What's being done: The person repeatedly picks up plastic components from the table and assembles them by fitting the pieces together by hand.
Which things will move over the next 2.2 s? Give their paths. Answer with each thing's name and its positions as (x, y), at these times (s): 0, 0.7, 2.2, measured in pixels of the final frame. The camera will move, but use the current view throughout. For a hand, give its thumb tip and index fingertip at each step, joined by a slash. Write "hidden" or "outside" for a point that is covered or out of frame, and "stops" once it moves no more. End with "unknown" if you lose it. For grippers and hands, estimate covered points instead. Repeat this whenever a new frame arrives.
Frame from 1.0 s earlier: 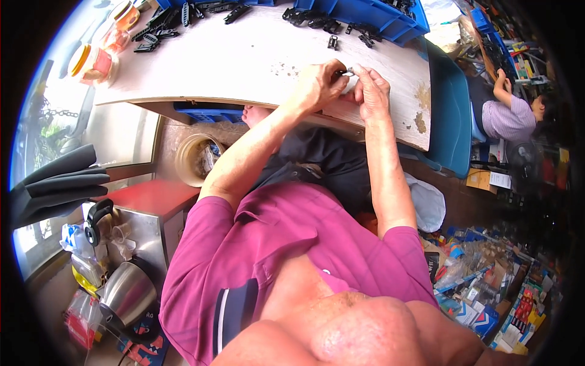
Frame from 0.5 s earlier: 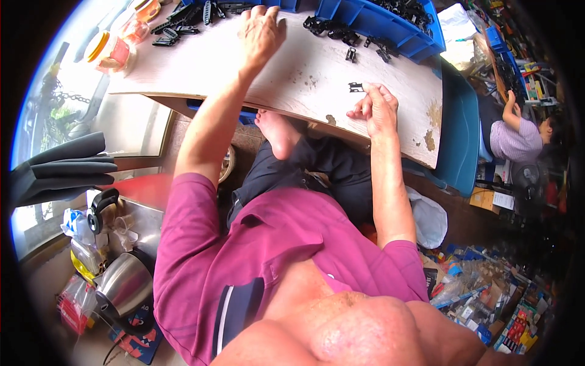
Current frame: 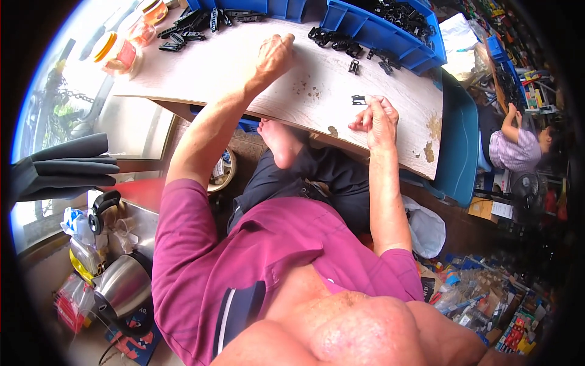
long black plastic piece: hidden (303, 71) (348, 101)
left hand: (291, 50)/(289, 43) (299, 76)/(299, 63) (345, 107)/(349, 94)

